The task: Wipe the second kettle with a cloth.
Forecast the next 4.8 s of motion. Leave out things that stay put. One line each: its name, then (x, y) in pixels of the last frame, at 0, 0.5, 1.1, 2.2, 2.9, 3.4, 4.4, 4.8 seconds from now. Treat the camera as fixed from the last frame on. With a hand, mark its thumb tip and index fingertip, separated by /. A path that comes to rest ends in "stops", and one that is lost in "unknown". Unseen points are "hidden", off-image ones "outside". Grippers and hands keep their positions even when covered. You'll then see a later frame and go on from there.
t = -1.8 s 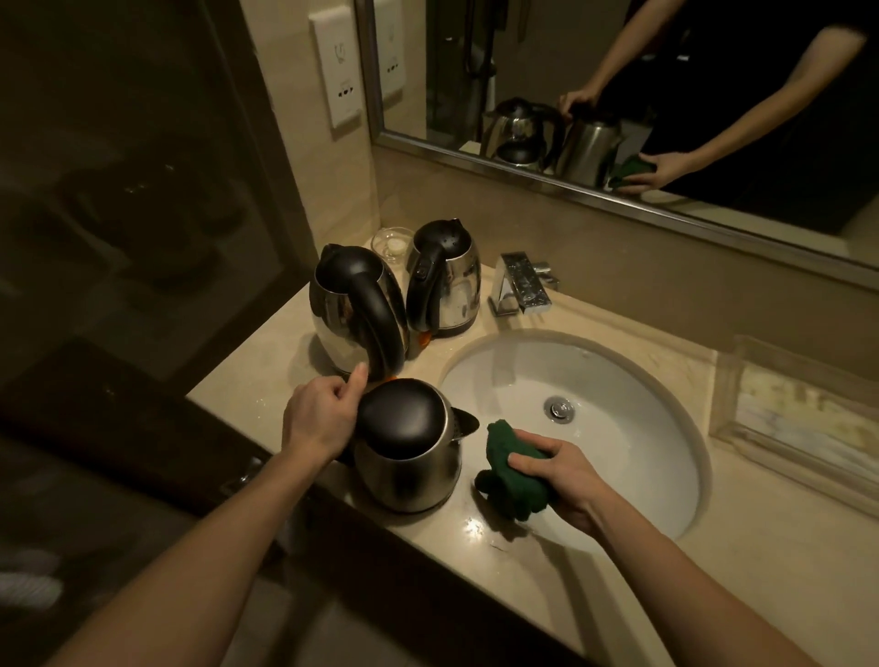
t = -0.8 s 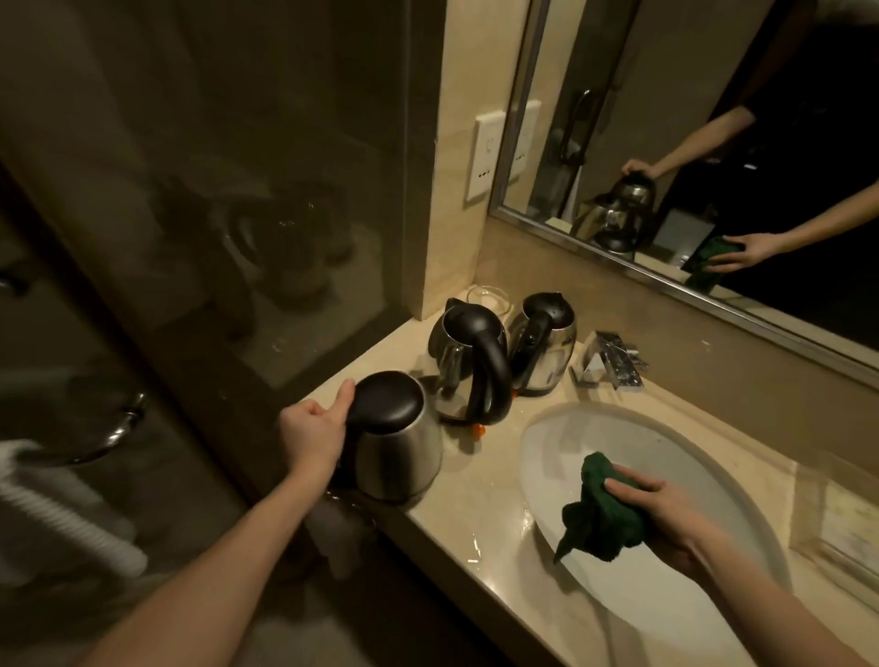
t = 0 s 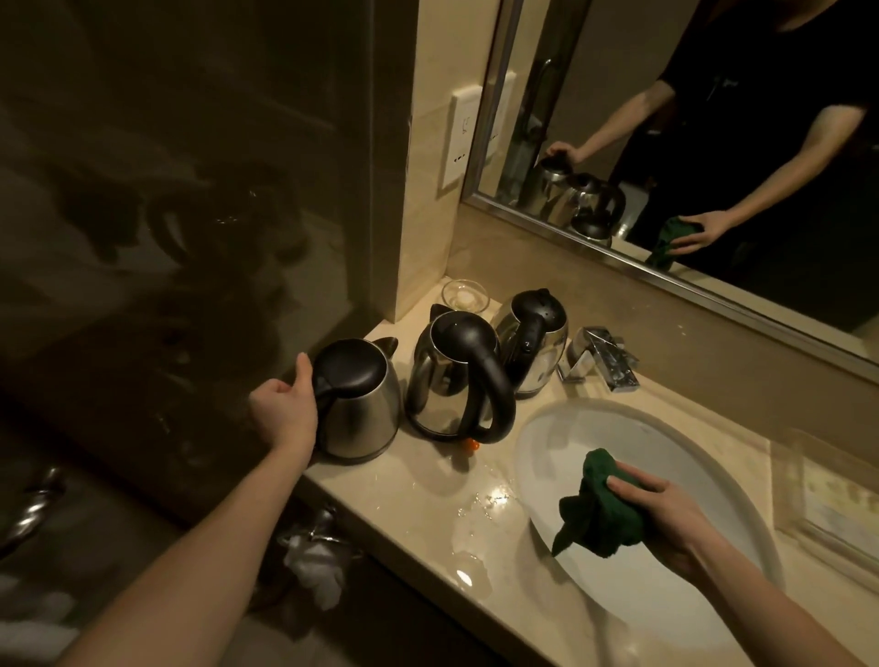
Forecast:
large shiny kettle with black handle: (457, 374) (457, 374) (458, 371) (482, 446) stops
green cloth: (599, 506) (571, 475) (577, 453) (534, 461) (524, 455) (516, 481) (526, 487) (520, 483)
left hand: (298, 357)/(304, 399) (400, 360)/(393, 384) (485, 351)/(495, 380) (497, 445)/(467, 479) (494, 432)/(462, 466) (496, 433)/(465, 466) (479, 431)/(486, 491) (478, 432)/(484, 490)
right hand: (606, 484)/(601, 462) (576, 450)/(575, 434) (582, 428)/(568, 415) (512, 479)/(542, 423) (495, 476)/(543, 410) (488, 498)/(530, 436) (518, 461)/(522, 427) (533, 427)/(513, 422)

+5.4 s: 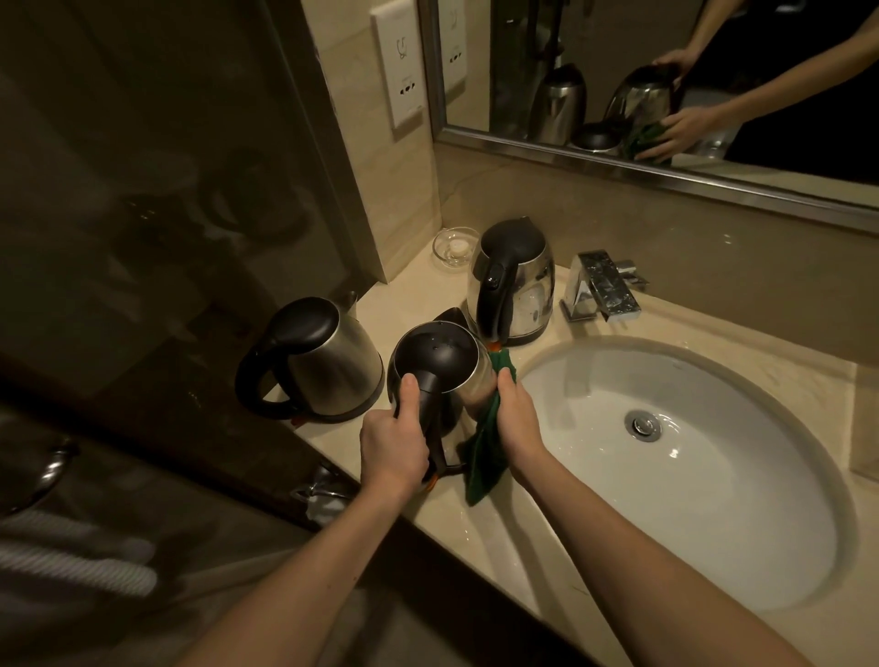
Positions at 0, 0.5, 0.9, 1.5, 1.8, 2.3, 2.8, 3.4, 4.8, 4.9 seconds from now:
large shiny kettle with black handle: (439, 388) (445, 393) (439, 391) (432, 393) (447, 394) (452, 399) (447, 398) (442, 395) (448, 408) (446, 408)
green cloth: (488, 433) (490, 416) (477, 339) (466, 356) (489, 423) (499, 428) (497, 409) (490, 368) (512, 409) (517, 408)
left hand: (411, 377)/(428, 433) (414, 377)/(422, 436) (411, 375)/(415, 439) (410, 371)/(423, 435) (413, 374)/(410, 438) (405, 364)/(400, 428) (369, 350)/(387, 401) (372, 354)/(390, 405) (399, 333)/(398, 379) (406, 333)/(400, 384)
right hand: (500, 368)/(482, 375) (503, 358)/(493, 351) (479, 335)/(476, 306) (424, 374)/(436, 342) (496, 400)/(499, 379) (523, 373)/(500, 373) (516, 373)/(500, 359) (471, 401)/(468, 371) (519, 365)/(495, 370) (518, 358)/(493, 361)

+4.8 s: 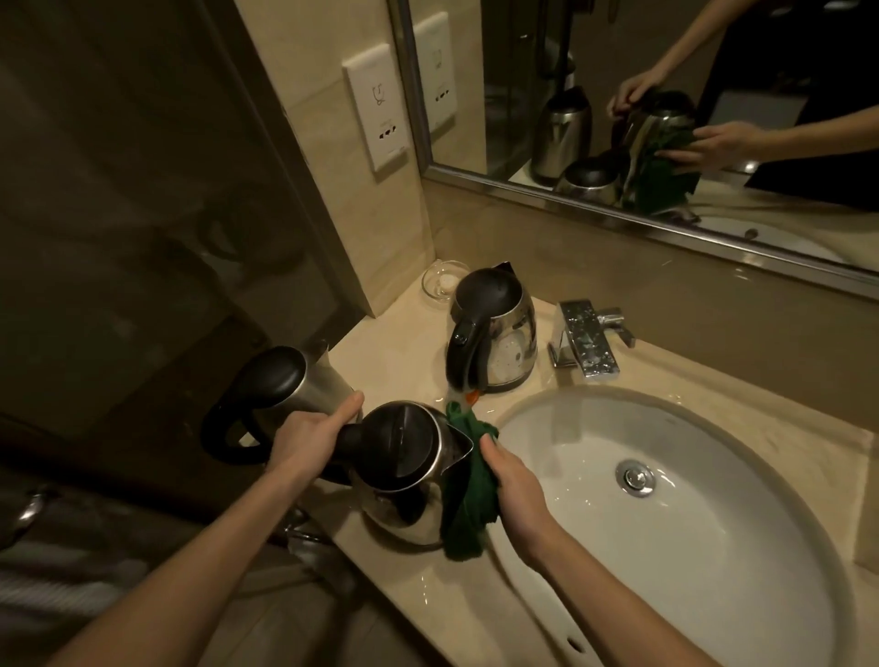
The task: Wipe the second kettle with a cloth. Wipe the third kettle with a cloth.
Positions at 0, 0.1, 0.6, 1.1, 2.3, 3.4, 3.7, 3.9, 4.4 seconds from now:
large shiny kettle with black handle: (405, 470) (402, 471) (412, 476) (421, 482) (418, 489) (421, 455) (422, 461) (424, 460) (375, 431)
green cloth: (468, 479) (471, 480) (481, 475) (491, 473) (484, 469) (484, 498) (528, 507) (547, 485) (550, 462)
left hand: (358, 391)/(357, 437) (363, 393)/(359, 442) (381, 396)/(353, 447) (389, 392)/(352, 437) (390, 388)/(354, 435) (330, 392)/(332, 441) (342, 395)/(344, 448) (338, 398)/(344, 451) (274, 407)/(311, 456)
right hand: (476, 433)/(456, 432) (475, 427)/(452, 424) (469, 433)/(454, 419) (473, 424)/(460, 425) (456, 414)/(440, 437) (505, 443)/(474, 449) (553, 451)/(527, 457) (568, 433)/(544, 437) (572, 404)/(547, 409)

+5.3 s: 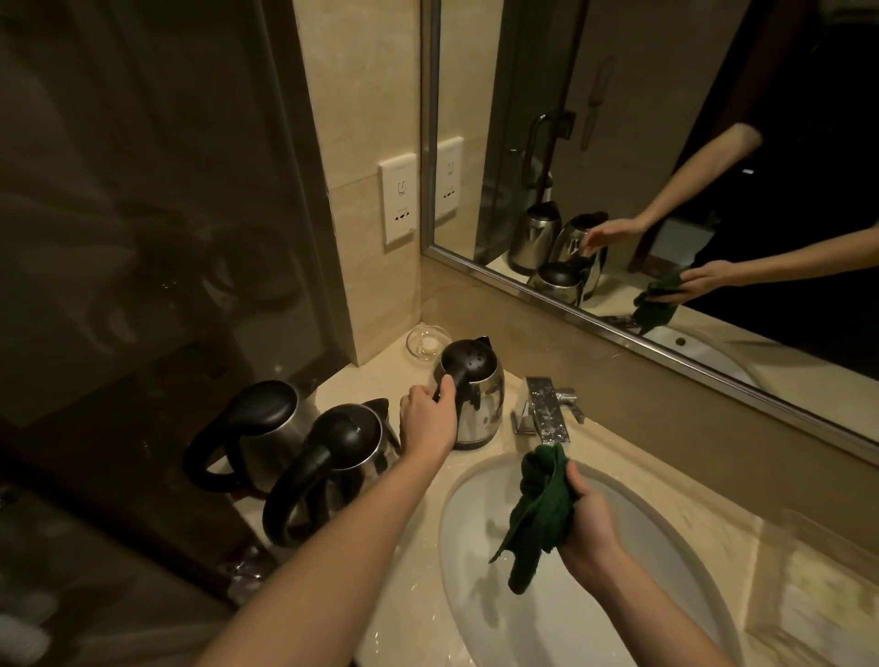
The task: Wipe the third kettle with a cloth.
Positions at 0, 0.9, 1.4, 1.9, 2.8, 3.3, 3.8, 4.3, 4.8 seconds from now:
small shiny kettle with black lid: (468, 392) (469, 398) (478, 452) (462, 509) (417, 563) (418, 563) (414, 566) stops
green cloth: (538, 512) (538, 503) (547, 508) (520, 590) (438, 601) (426, 629) (429, 616) (425, 639) (432, 638)
left hand: (444, 374)/(431, 386) (457, 371)/(455, 412) (456, 417)/(454, 466) (426, 487)/(423, 542) (357, 561)/(359, 632) (356, 553)/(371, 621) (344, 568)/(374, 603) (342, 573)/(363, 618) (353, 560)/(361, 624)
right hand: (563, 464)/(537, 466) (558, 458)/(538, 466) (570, 460)/(543, 468) (551, 535)/(528, 537) (460, 563)/(465, 543) (466, 591)/(452, 571) (462, 576)/(459, 554) (466, 595)/(441, 580) (469, 592)/(443, 580)

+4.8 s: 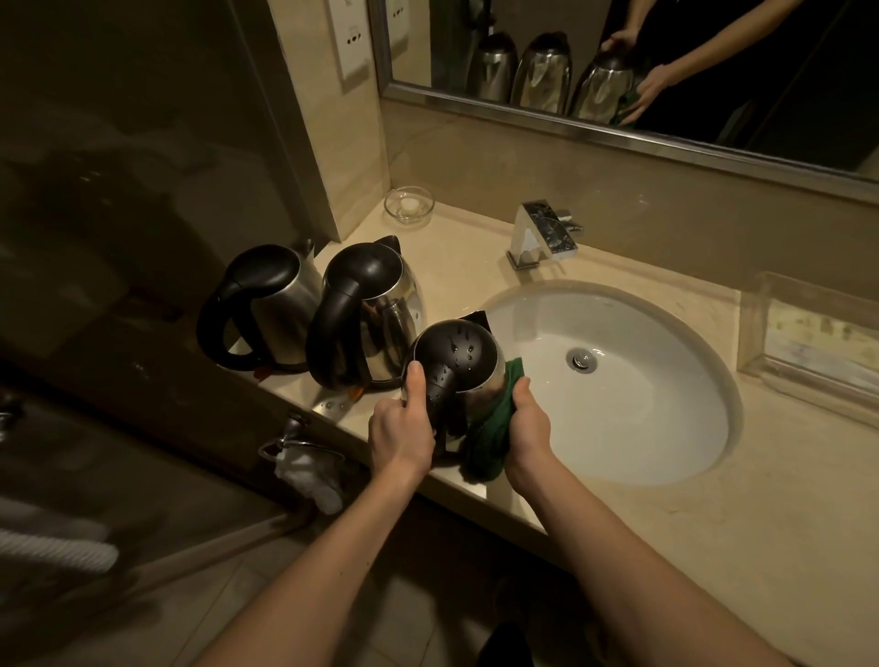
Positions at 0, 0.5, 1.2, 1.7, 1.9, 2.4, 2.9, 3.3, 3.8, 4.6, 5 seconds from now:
small shiny kettle with black lid: (456, 385) (457, 384) (450, 382) (439, 381) (447, 381) (445, 384) (451, 383) (452, 382) (455, 378) (467, 375) (469, 373)
green cloth: (493, 424) (499, 411) (496, 360) (475, 341) (490, 395) (494, 382) (501, 389) (500, 408) (510, 390) (516, 355) (511, 356)
left hand: (415, 360)/(433, 418) (414, 366)/(428, 420) (407, 360)/(421, 419) (400, 353)/(421, 411) (402, 355)/(415, 409) (399, 359)/(403, 418) (400, 349)/(403, 419) (392, 340)/(400, 401) (409, 344)/(394, 408) (422, 330)/(401, 385) (426, 327)/(400, 387)
right hand: (520, 376)/(490, 381) (519, 358)/(490, 370) (502, 345)/(493, 323) (441, 373)/(445, 336) (488, 391)/(504, 358) (507, 348)/(498, 332) (519, 338)/(487, 351) (501, 353)/(483, 350) (491, 340)/(471, 347) (493, 326)/(463, 324) (482, 333)/(458, 327)

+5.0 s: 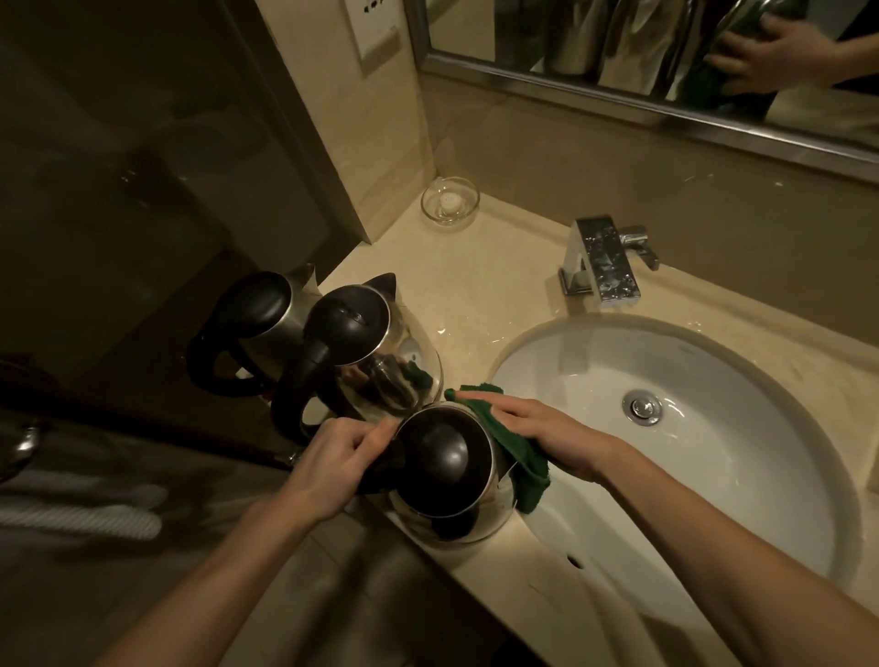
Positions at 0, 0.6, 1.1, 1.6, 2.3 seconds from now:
small shiny kettle with black lid: (448, 472) (455, 465) (454, 468) (445, 470) (415, 487)
green cloth: (514, 444) (500, 415) (494, 412) (507, 423) (495, 490)
left hand: (392, 419)/(369, 470) (404, 402)/(376, 448) (401, 404)/(374, 452) (385, 405)/(371, 458) (349, 418)/(345, 489)
right hand: (482, 409)/(455, 395) (467, 396)/(438, 392) (450, 390)/(425, 399) (460, 386)/(449, 407) (494, 427)/(473, 435)

